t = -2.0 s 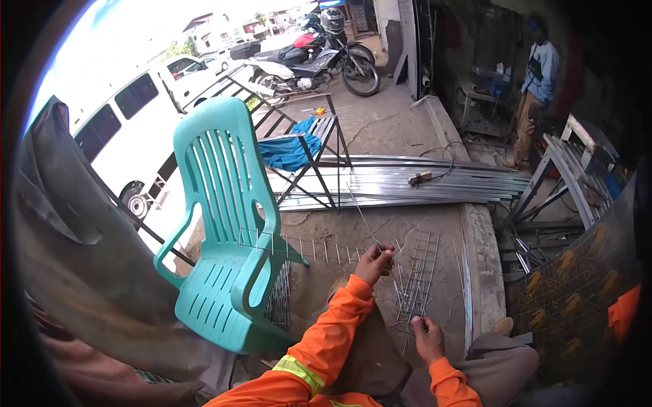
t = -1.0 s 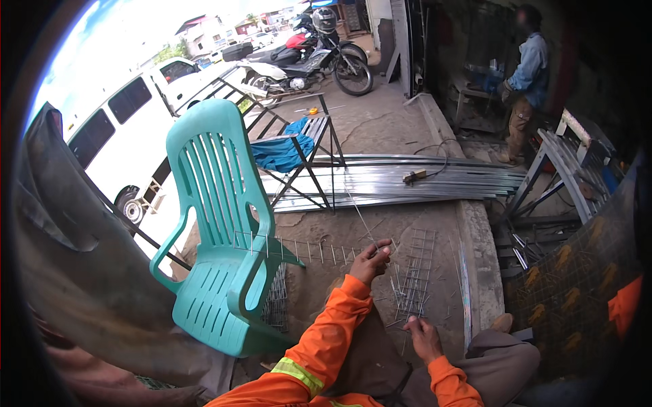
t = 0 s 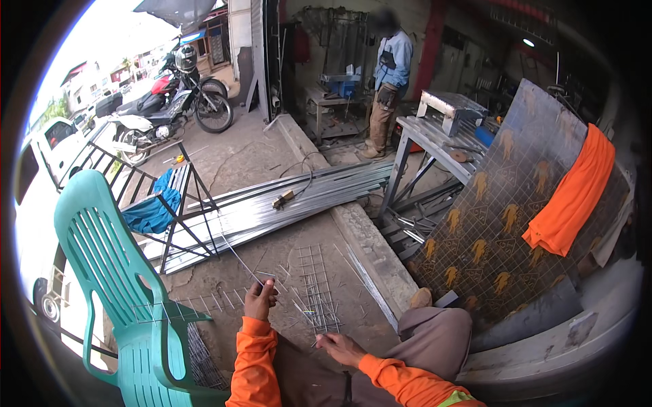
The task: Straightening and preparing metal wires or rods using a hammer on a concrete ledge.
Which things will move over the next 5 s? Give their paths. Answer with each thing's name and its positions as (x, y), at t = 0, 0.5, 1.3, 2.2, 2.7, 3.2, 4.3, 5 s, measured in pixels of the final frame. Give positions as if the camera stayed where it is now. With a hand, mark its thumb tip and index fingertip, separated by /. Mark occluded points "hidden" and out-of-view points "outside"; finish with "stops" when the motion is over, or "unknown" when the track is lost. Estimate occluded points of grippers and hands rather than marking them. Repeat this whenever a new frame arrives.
long thin metal wire: (258, 281) (257, 274) (261, 271) (237, 283) (247, 300) (256, 277) (245, 289) (246, 301)
left hand: (269, 281)/(272, 283) (270, 285)/(267, 275) (271, 282)/(269, 272) (237, 279)/(250, 281) (251, 280)/(257, 284) (255, 276)/(261, 280) stops

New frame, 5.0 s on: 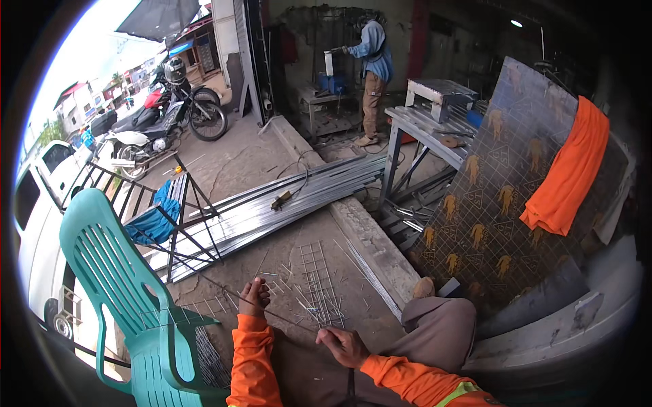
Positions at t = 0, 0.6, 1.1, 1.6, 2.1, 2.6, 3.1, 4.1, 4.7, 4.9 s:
long thin metal wire: (246, 300) (248, 294) (245, 303) (255, 291) (268, 252) (267, 236) (262, 244) (270, 271) (254, 287) (255, 285)
left hand: (257, 279)/(262, 282) (253, 279)/(259, 281) (258, 278)/(263, 281) (261, 277)/(269, 281) (245, 277)/(256, 280) (237, 280)/(245, 283) (214, 282)/(238, 274) (230, 276)/(247, 273) (245, 276)/(257, 276) (252, 277)/(261, 279)
right hand: (320, 335)/(319, 340) (321, 336)/(327, 343) (312, 348)/(320, 352) (324, 331)/(325, 336) (331, 323)/(328, 334) (325, 327)/(321, 330) (320, 334)/(315, 338) (320, 336)/(322, 337) (312, 347)/(315, 348) (313, 348)/(316, 348)

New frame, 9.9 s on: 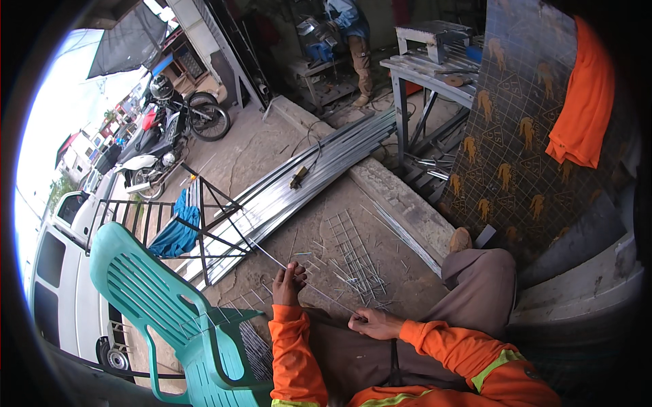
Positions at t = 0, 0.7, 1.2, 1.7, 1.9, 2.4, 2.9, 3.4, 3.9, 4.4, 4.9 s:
long thin metal wire: (286, 270) (288, 269) (283, 264) (282, 305) (286, 294) (298, 291) (295, 307) (298, 311) (293, 311) (302, 306) (297, 305)
left hand: (289, 265)/(296, 265) (291, 265)/(298, 265) (285, 263)/(293, 260) (246, 292)/(255, 286) (239, 284)/(243, 276) (252, 278)/(249, 272) (229, 290)/(240, 286) (224, 294)/(236, 293) (222, 297)/(234, 301) (221, 302)/(233, 293) (223, 296)/(242, 292)
right hand: (350, 325)/(355, 327) (351, 326)/(356, 327) (357, 308)/(361, 306) (361, 309)/(366, 307) (362, 301)/(367, 298) (367, 300)/(371, 299) (364, 309)/(367, 309) (366, 309)/(370, 306) (365, 317)/(371, 317) (374, 302)/(384, 303) (371, 306)/(382, 307)

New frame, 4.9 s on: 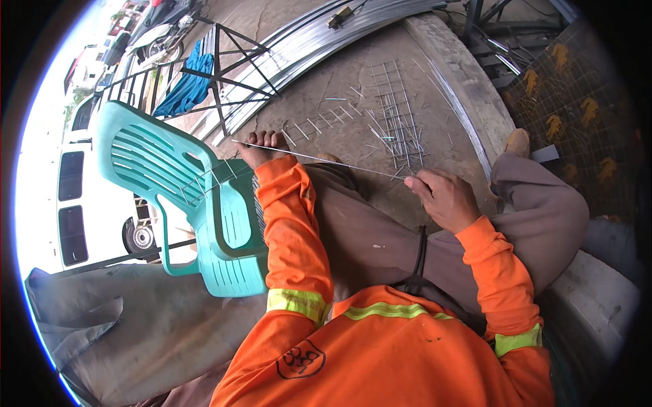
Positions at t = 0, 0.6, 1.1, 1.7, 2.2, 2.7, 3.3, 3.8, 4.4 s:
left hand: (229, 147)/(251, 141) (223, 154)/(246, 147) (220, 153)/(246, 140) (222, 155)/(246, 147) (219, 153)/(241, 149) (218, 147)/(246, 148) (224, 142)/(247, 143) (237, 128)/(266, 135) (242, 126)/(271, 133)
right hand: (411, 182)/(424, 187) (401, 186)/(413, 188) (400, 186)/(413, 193) (411, 181)/(423, 187) (411, 190)/(424, 201) (410, 197)/(424, 208) (402, 196)/(415, 209) (393, 191)/(404, 204) (380, 186)/(393, 199)

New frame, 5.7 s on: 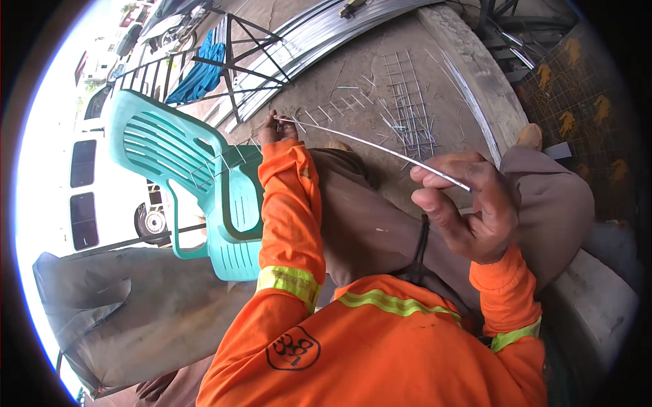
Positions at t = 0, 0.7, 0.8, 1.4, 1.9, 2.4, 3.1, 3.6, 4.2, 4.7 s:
long thin metal wire: (357, 139) (326, 198) (326, 196) (323, 212) (341, 206) (341, 200) (344, 203) (341, 207) (352, 201) (349, 203)
left hand: (268, 113)/(271, 111) (284, 97)/(291, 91) (288, 97)/(294, 91) (306, 104)/(310, 97) (320, 95)/(324, 90) (312, 95)/(315, 90) (298, 99)/(303, 93) (298, 102)/(300, 96) (314, 99)/(313, 92) (301, 100)/(304, 96)
right hand: (423, 190)/(441, 166) (380, 304)/(412, 257) (375, 304)/(401, 258) (328, 329)/(323, 308) (325, 338)/(326, 313) (323, 335)/(332, 307) (334, 328)/(338, 302) (349, 335)/(333, 322) (348, 326)/(338, 316) (346, 311)/(337, 307)

